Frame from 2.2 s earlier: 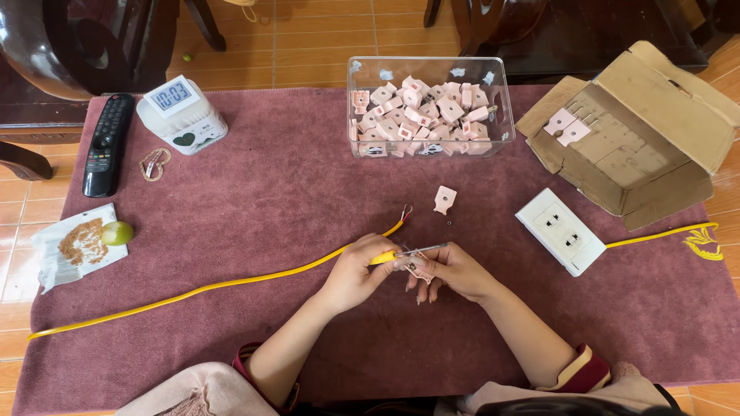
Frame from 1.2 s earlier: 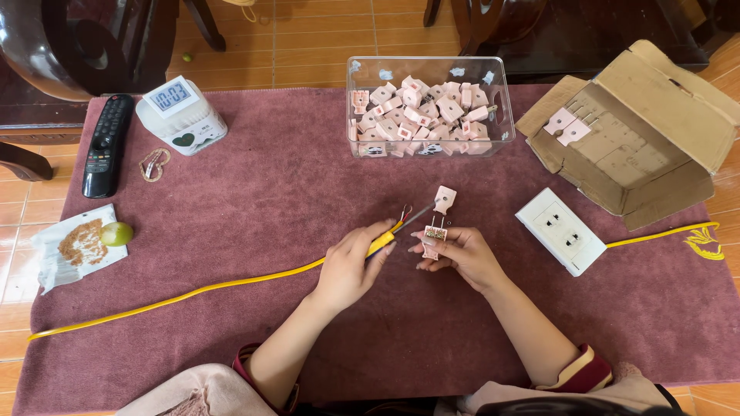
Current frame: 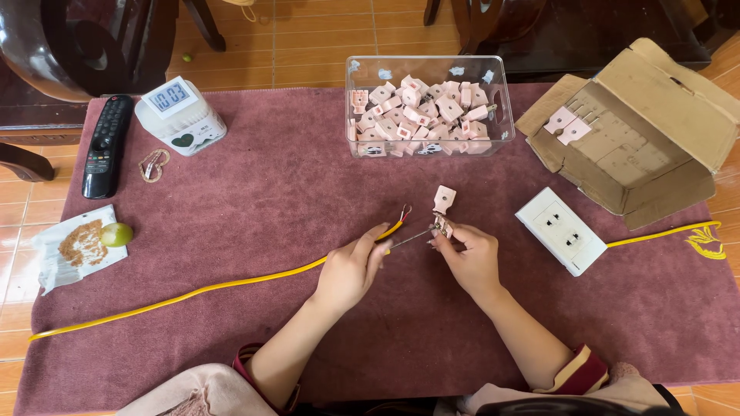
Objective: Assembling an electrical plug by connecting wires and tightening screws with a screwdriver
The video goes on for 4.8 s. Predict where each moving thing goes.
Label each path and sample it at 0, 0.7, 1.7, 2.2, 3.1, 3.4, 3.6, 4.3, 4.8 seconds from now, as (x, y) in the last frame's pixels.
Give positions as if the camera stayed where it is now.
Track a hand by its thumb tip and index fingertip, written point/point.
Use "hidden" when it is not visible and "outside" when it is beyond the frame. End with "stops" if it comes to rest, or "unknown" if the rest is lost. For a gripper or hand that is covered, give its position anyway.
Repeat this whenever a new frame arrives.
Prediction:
yellow and blue screwdriver: (390, 247) (395, 245) (399, 244) (389, 238) (370, 229) stops
pink plug body with prongs: (442, 226) (443, 226) (448, 219) (459, 209) (431, 242) (437, 236) (437, 235) (427, 247) (428, 253)
pink plug cover half: (444, 198) (444, 198) (444, 198) (438, 202) (402, 255) (404, 240) (403, 238) (408, 246) (406, 255)
left hand: (384, 247)/(387, 226) (401, 257)/(400, 230) (397, 252)/(401, 246) (375, 254)/(380, 234) (397, 271)/(402, 245) (392, 255)/(400, 245) (387, 252)/(400, 240) (399, 265)/(397, 228) (408, 279)/(406, 231)
right hand: (435, 230)/(434, 232) (440, 231)/(438, 226) (443, 223)/(440, 220) (453, 204)/(446, 199) (425, 242)/(418, 240) (431, 233)/(423, 233) (430, 233)/(423, 232) (424, 250)/(420, 246) (424, 250)/(418, 251)

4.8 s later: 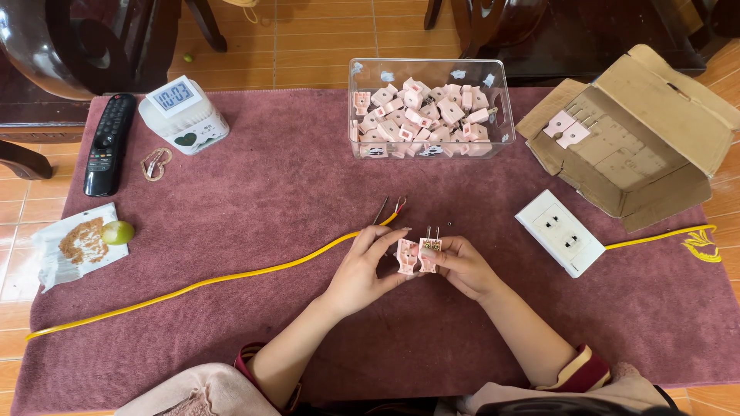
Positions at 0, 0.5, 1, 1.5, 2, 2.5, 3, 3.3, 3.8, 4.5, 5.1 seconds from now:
yellow and blue screwdriver: (373, 224) (373, 224) (373, 224) (373, 224) (373, 224) (373, 224) (373, 224) (374, 224) (362, 217) (347, 218) (364, 207)
pink plug body with prongs: (429, 253) (432, 243) (423, 253) (415, 258) (417, 258) (421, 297) (404, 263) (467, 202) (445, 216) (449, 210) (452, 208)
pink plug cover half: (407, 255) (399, 252) (409, 256) (413, 258) (414, 258) (416, 300) (405, 266) (467, 202) (445, 216) (449, 210) (452, 208)
yellow cable with stripped end: (223, 278) (223, 278) (223, 278) (223, 278) (223, 278) (223, 278) (223, 278) (223, 278) (223, 277) (224, 275) (223, 260)
tiny metal nut: (449, 224) (449, 224) (449, 224) (449, 224) (449, 224) (449, 224) (449, 224) (439, 229) (425, 236) stops
left hand: (408, 279)/(407, 232) (411, 276)/(395, 235) (411, 271)/(409, 237) (415, 277)/(416, 246) (414, 279)/(411, 243) (412, 303)/(422, 275) (405, 265)/(396, 237) (379, 258)/(390, 229) (354, 255)/(360, 220) (347, 243)/(338, 213) (366, 224)/(360, 206)
right hand: (425, 251)/(418, 252) (428, 241)/(415, 237) (420, 248)/(410, 250) (411, 268)/(407, 258) (411, 264)/(406, 261) (435, 296)/(423, 318) (409, 277)/(401, 262) (472, 208)/(469, 200) (449, 218)/(443, 218) (448, 216)/(447, 212) (448, 215)/(448, 210)

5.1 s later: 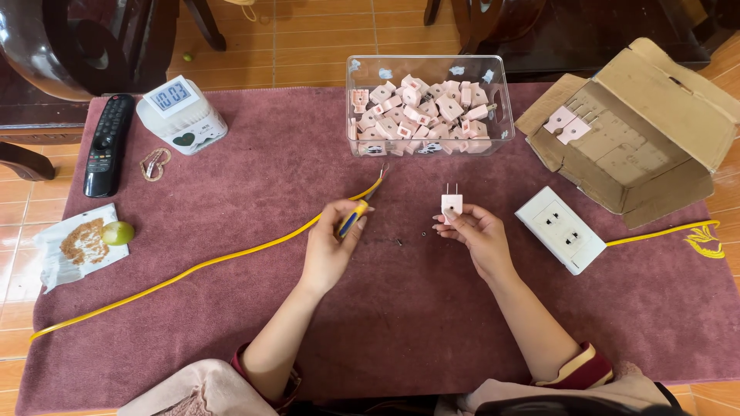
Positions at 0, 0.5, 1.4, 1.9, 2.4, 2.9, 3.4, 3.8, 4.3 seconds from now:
yellow and blue screwdriver: (363, 205) (365, 245) (380, 239) (381, 239) (382, 239) (376, 234) (391, 241) (379, 229) (384, 236)
pink plug body with prongs: (452, 207) (449, 209) (430, 224) (428, 228) (429, 227) (444, 212) (448, 209) (436, 220) (433, 225)
pink plug cover half: (452, 207) (449, 209) (430, 224) (428, 228) (429, 227) (445, 212) (449, 209) (438, 220) (437, 225)
small dark screw: (399, 242) (399, 242) (427, 228) (429, 228) (429, 229) (445, 214) (449, 210) (439, 222) hidden
tiny metal nut: (423, 233) (423, 233) (423, 233) (423, 233) (423, 233) (423, 233) (426, 233) (420, 217) (420, 227)
left hand: (365, 222)/(359, 205) (372, 242)/(368, 239) (375, 241)/(376, 234) (376, 241)/(378, 234) (377, 241)/(379, 234) (373, 233)/(374, 229) (388, 247)/(389, 238) (375, 234)/(376, 226) (380, 241)/(382, 232)
right hand: (448, 213)/(447, 209) (446, 217)/(446, 213) (432, 236)/(431, 230) (431, 238)/(430, 235) (432, 238)/(429, 235) (448, 220)/(443, 217) (451, 217)/(446, 214) (441, 229)/(432, 220) (441, 231)/(429, 227)

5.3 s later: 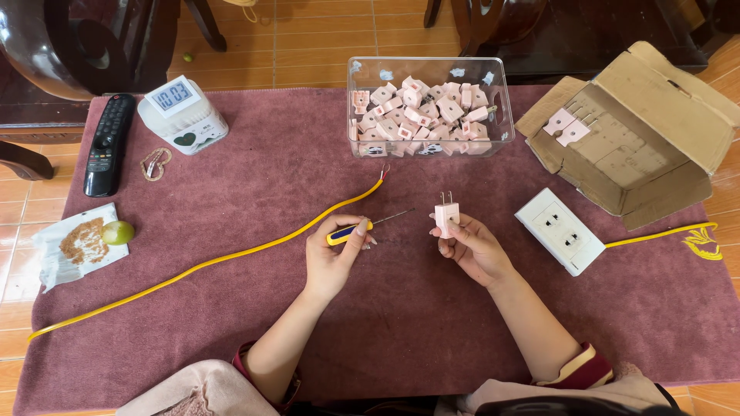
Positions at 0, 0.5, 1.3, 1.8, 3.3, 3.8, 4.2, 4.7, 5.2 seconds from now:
yellow and blue screwdriver: (369, 225) (370, 226) (380, 223) (396, 246) (399, 236) (390, 239) (390, 240) (393, 236) (397, 239)
left hand: (366, 225)/(367, 221) (367, 226)/(368, 222) (378, 235)/(379, 220) (389, 256)/(396, 243) (390, 249)/(403, 237) (380, 239)/(380, 214) (379, 237)/(380, 216) (389, 244)/(393, 233) (390, 249)/(407, 243)
right hand: (451, 223)/(439, 220) (438, 227)/(437, 225) (446, 226)/(444, 218) (439, 229)/(442, 219) stops

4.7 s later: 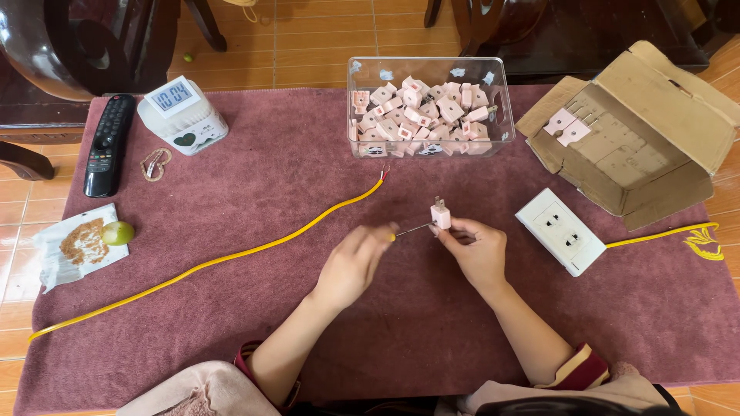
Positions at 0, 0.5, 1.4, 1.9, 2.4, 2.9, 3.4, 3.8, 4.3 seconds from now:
left hand: (389, 244)/(393, 234) (390, 250)/(407, 243) (392, 254)/(403, 250) (381, 243)/(398, 229) (391, 248)/(400, 238) (391, 251)/(395, 237) (390, 250)/(396, 237) (392, 251)/(396, 230) (394, 253)/(402, 253)

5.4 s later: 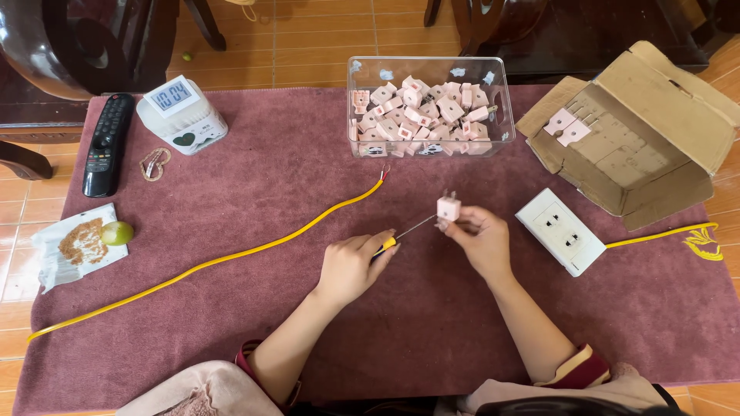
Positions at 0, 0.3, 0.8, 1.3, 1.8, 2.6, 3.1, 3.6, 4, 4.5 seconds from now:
pink plug body with prongs: (449, 209) (458, 205) (596, 143) (590, 149) stops
pink plug cover half: (447, 210) (458, 205) (596, 143) (590, 149) stops
pink two-prong plug: hidden hidden hidden hidden hidden hidden (440, 159) (441, 215) (440, 211) (437, 221)
right hand: (443, 224)/(452, 208) (454, 214)/(458, 202) (590, 146)/(601, 148) (597, 155)/(607, 157) (592, 155)/(596, 158) (382, 113)/(377, 110) (449, 160)/(454, 140) (449, 216)/(433, 198) (457, 209)/(437, 188) (450, 216)/(437, 203)

